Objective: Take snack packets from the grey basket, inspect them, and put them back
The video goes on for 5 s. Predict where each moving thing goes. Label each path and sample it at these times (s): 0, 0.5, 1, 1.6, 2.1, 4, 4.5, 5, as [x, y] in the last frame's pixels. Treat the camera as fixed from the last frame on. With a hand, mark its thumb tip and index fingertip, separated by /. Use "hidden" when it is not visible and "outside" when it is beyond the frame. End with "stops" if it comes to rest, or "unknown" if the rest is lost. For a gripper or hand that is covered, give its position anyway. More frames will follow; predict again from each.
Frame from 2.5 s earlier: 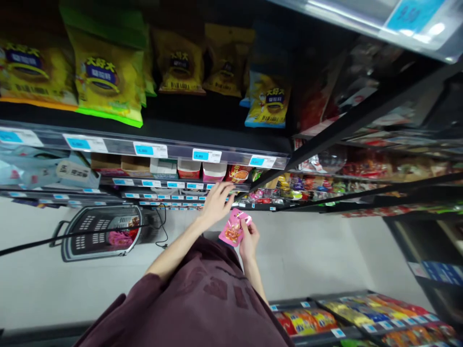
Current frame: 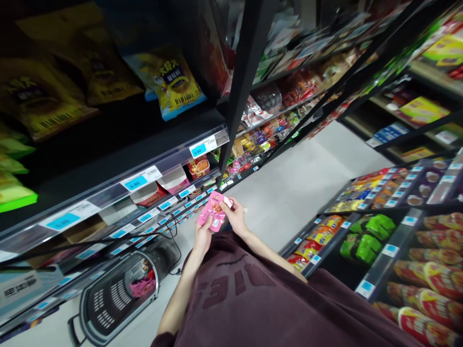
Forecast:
pink snack packets: [214, 211] [217, 210] [227, 210] [211, 208] [212, 211] hidden hidden hidden
left hand: [212, 215]/[211, 207] [215, 214]/[211, 206] [213, 222]/[214, 205] [213, 215]/[213, 212] [203, 215]/[210, 207] [217, 236]/[218, 231] [215, 239]/[215, 233] [217, 250]/[216, 244]
right hand: [222, 203]/[222, 200] [223, 204]/[226, 202] [231, 201]/[234, 199] [224, 204]/[228, 204] [227, 203]/[228, 201] unknown

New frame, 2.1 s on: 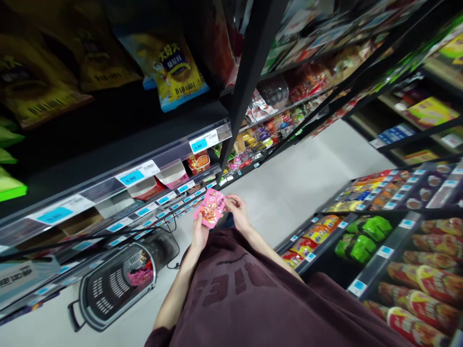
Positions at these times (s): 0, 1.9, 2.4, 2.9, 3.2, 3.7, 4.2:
left hand: [201, 211]/[208, 204] [215, 233]/[216, 228] [213, 235]/[212, 229] [214, 246]/[214, 240] [215, 252]/[212, 247] [237, 298]/[234, 290] outside

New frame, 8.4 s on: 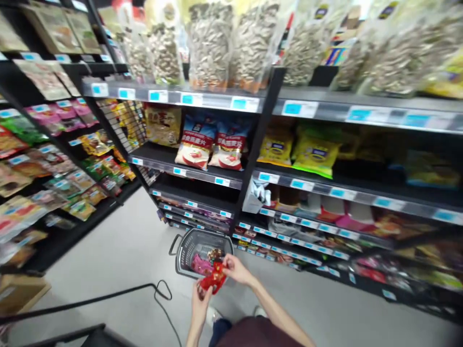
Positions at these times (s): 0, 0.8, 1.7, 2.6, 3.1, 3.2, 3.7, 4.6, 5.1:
red snack packets: [214, 278] [334, 314] outside outside outside outside outside outside outside
left hand: [212, 288]/[207, 281] [337, 328]/[319, 308] outside outside/[399, 337] outside outside outside outside outside
right hand: [223, 274]/[225, 270] [345, 315]/[329, 307] unknown

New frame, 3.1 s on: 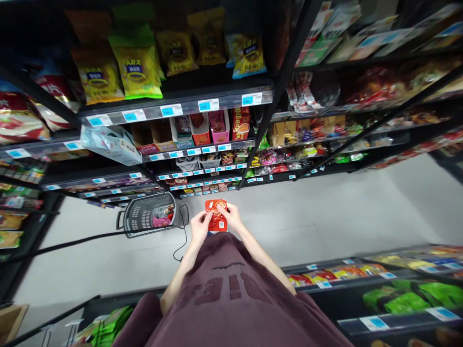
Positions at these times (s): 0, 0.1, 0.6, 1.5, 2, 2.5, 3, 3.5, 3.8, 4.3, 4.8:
left hand: [212, 213]/[213, 214] [212, 214]/[213, 213] [211, 215]/[213, 213] [217, 221]/[216, 218] [213, 220]/[213, 217] stops

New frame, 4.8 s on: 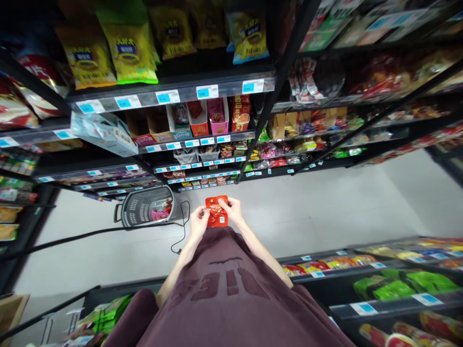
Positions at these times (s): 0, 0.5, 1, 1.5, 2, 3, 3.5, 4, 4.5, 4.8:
red snack packets: [217, 211] [217, 210] [218, 211] [218, 212] [219, 212] [209, 194] [218, 197] [217, 195] stops
left hand: [209, 210]/[210, 209] [209, 210]/[210, 206] [213, 212]/[214, 211] [213, 213]/[214, 213] [213, 212]/[214, 212] [201, 197]/[201, 193] [212, 200]/[212, 195] [209, 201]/[211, 197] [210, 195]/[210, 192] [210, 196]/[210, 192]
right hand: [219, 201]/[219, 203] [221, 198]/[219, 201] [222, 197]/[220, 202] [221, 197]/[220, 204] [223, 196]/[221, 204] [220, 199]/[217, 200] [225, 195]/[221, 200] [224, 194]/[220, 199] stops

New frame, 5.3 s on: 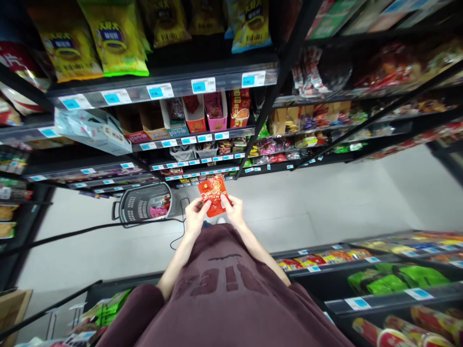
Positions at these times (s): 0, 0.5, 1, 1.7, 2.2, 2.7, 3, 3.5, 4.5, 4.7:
red snack packets: [213, 195] [207, 186] [215, 201] [217, 204] [218, 202] [211, 198] [212, 198] [214, 196] [207, 200] [212, 200]
right hand: [222, 197]/[221, 205] [209, 206]/[209, 196] [221, 195]/[219, 200] [224, 196]/[219, 202] [226, 197]/[222, 204] [220, 199]/[219, 200] [218, 200]/[219, 202] [221, 197]/[222, 201] [222, 192]/[214, 196] [227, 188]/[215, 190]

